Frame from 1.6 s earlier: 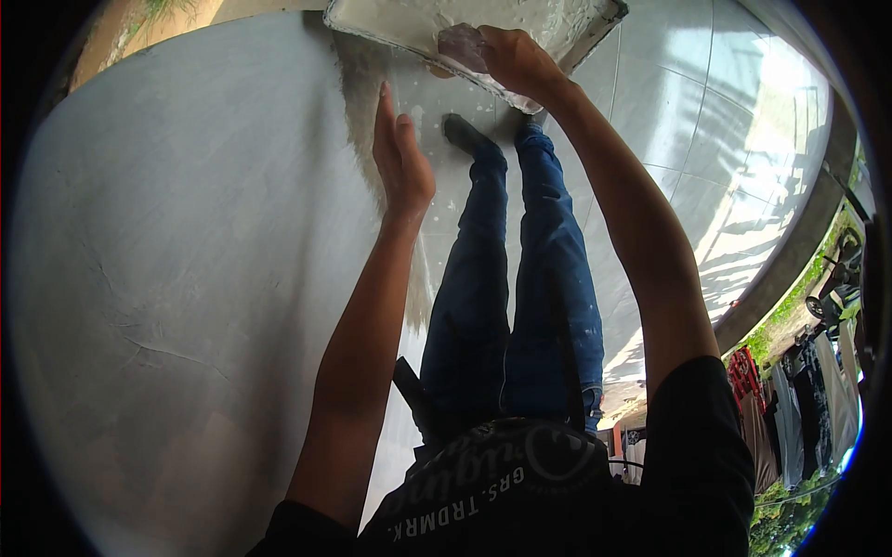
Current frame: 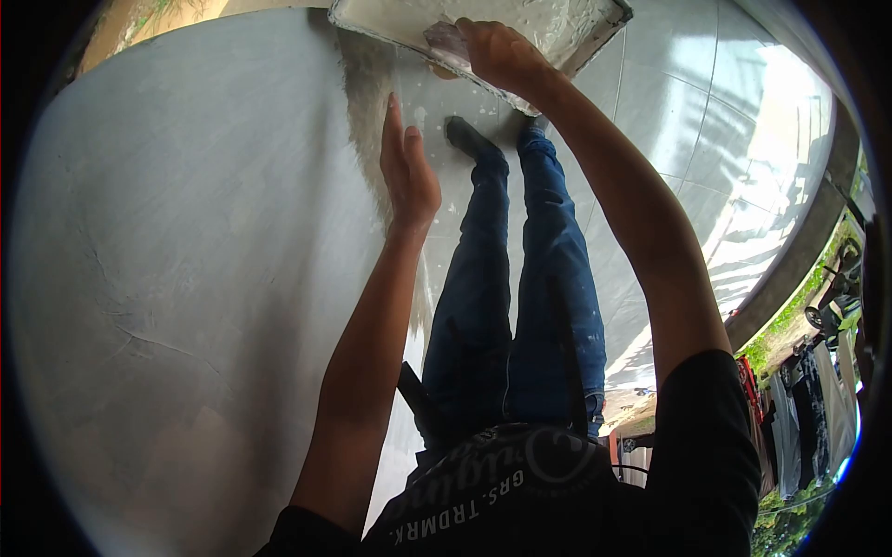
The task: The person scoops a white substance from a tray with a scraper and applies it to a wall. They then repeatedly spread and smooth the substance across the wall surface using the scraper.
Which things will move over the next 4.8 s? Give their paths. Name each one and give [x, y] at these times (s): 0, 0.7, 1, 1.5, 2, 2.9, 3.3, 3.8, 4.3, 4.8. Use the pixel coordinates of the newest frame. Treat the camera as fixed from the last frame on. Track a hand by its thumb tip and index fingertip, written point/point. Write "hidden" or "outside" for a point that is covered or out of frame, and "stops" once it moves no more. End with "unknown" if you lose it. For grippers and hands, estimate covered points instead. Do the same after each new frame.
red plastic scraper: [450, 39] [430, 21] [408, 13] [426, 6] [414, 7] [406, 12] [406, 17] outside outside outside
right hand: [470, 38]/[463, 24] [460, 12]/outside outside outside outside outside outside [475, 4]/outside outside outside

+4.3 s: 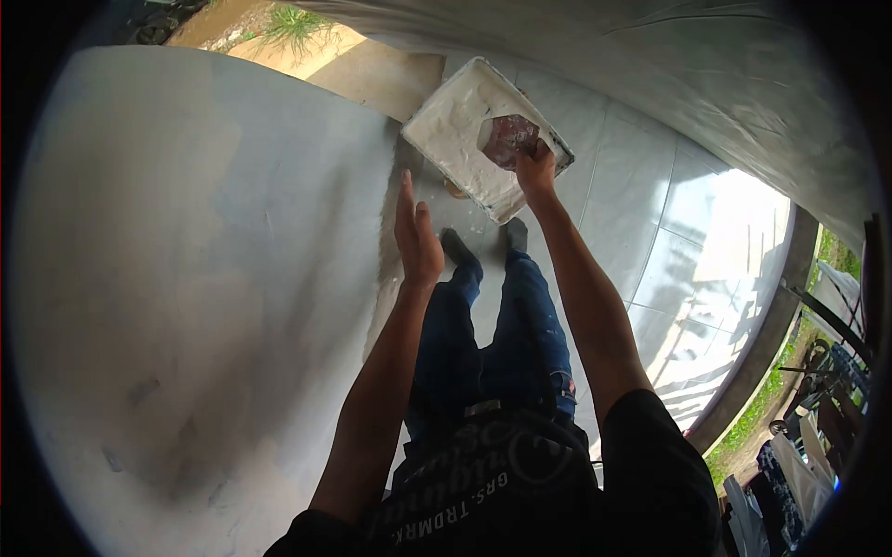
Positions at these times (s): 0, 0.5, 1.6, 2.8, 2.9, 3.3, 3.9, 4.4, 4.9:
red plastic scraper: [509, 141] [525, 127] [509, 151] hidden hidden hidden hidden hidden hidden
left hand: [421, 203]/[405, 174] [386, 232]/[357, 189] [316, 386]/[249, 323] unknown
right hand: [517, 147]/[522, 140] [529, 124]/[522, 115] [532, 187]/[524, 157] unknown

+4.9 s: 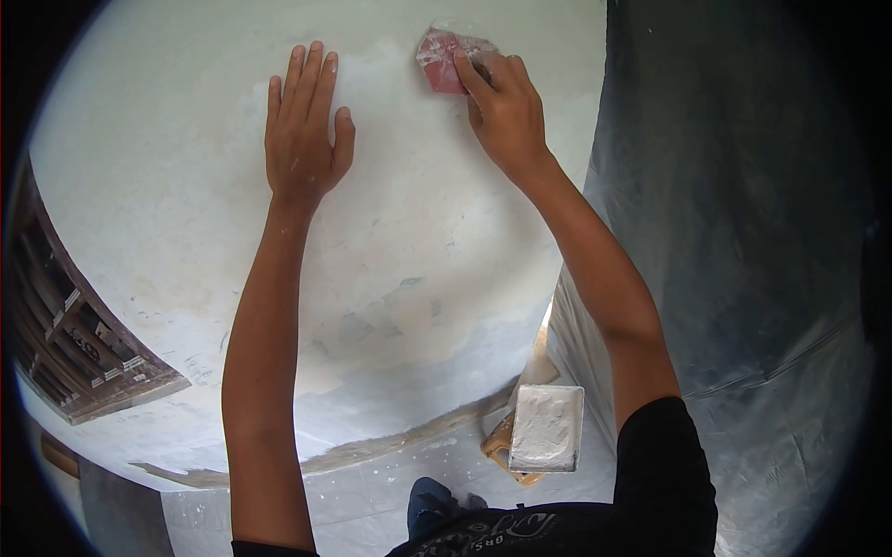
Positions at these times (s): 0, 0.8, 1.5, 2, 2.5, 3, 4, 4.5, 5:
red plastic scraper: [453, 60] [466, 141] [463, 112] [450, 132] [442, 154] [439, 148] [489, 141] [512, 89] [423, 88]
right hand: [475, 94]/[457, 58] [485, 166]/[464, 136] [486, 143]/[462, 111] [475, 156]/[448, 127] [470, 172]/[442, 145] [469, 166]/[441, 137] [495, 171]/[484, 142] [500, 122]/[494, 104] [443, 124]/[422, 86]

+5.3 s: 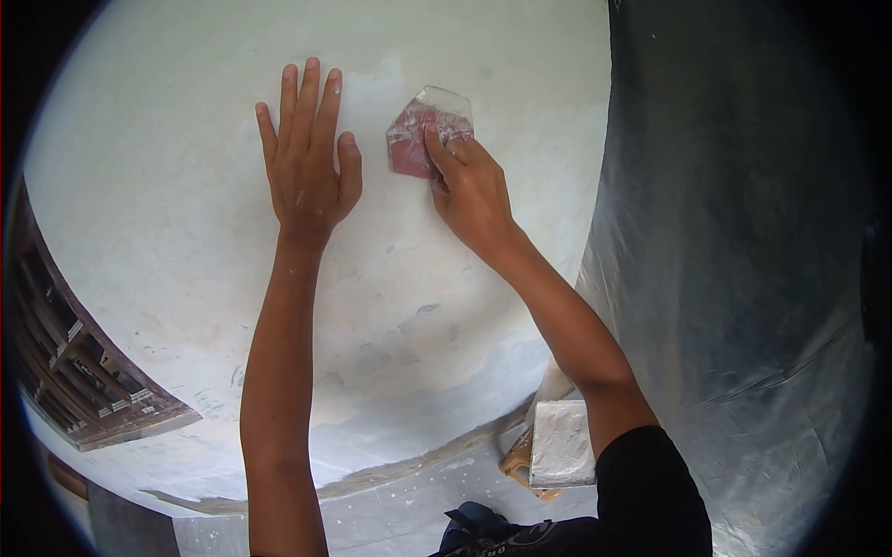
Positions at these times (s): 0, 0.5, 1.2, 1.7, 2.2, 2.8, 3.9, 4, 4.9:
red plastic scraper: [428, 132] [466, 219] [453, 107] [452, 99] [437, 101] [444, 127] [440, 141] [451, 179] [448, 109]
right hand: [442, 178]/[427, 132] [465, 271]/[454, 245] [481, 145]/[458, 105] [475, 137]/[457, 91] [467, 138]/[441, 95] [469, 162]/[443, 122] [476, 164]/[445, 132] [487, 205]/[453, 172] [486, 140]/[465, 105]

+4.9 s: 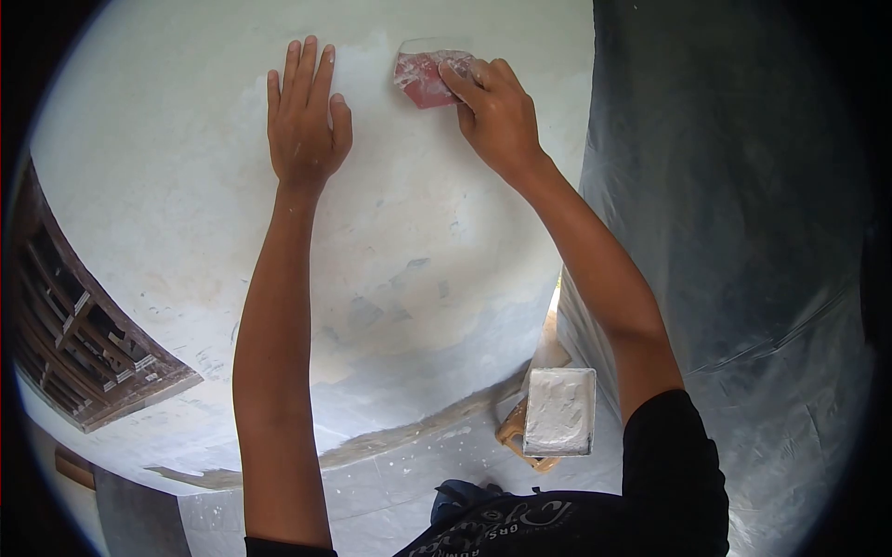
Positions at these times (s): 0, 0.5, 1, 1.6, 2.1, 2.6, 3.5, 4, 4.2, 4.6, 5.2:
red plastic scraper: [431, 74] [439, 61] [492, 186] [500, 218] [504, 204] [512, 81] [412, 173] [411, 116] [422, 180] [477, 130] [438, 67]
right hand: [468, 101]/[445, 69] [472, 90]/[452, 57] [528, 201]/[509, 172] [519, 226]/[505, 202] [521, 214]/[509, 180] [509, 102]/[506, 83] [423, 215]/[413, 166] [427, 150]/[411, 117] [433, 210]/[418, 173] [482, 159]/[475, 166] [442, 115]/[443, 66]

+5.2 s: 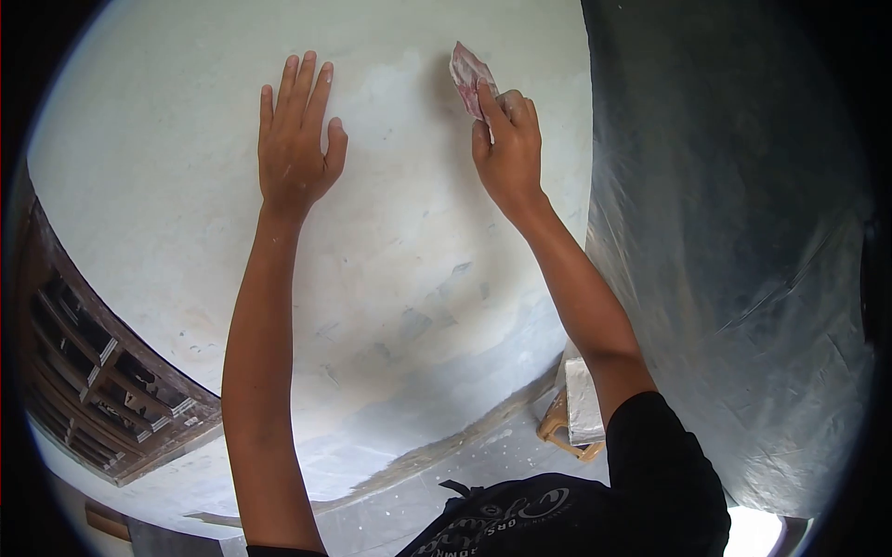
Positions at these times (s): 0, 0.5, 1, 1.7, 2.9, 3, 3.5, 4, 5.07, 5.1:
red plastic scraper: [472, 82] [444, 128] [452, 112] [435, 158] [471, 126] [498, 86] [465, 160] [517, 98] [451, 136] [443, 147]
right hand: [479, 125]/[479, 81] [459, 162]/[447, 123] [463, 150]/[460, 108] [447, 192]/[442, 148] [475, 163]/[479, 120] [497, 124]/[507, 85] [459, 200]/[456, 181] [502, 131]/[502, 124] [461, 170]/[464, 129] [450, 187]/[452, 144]

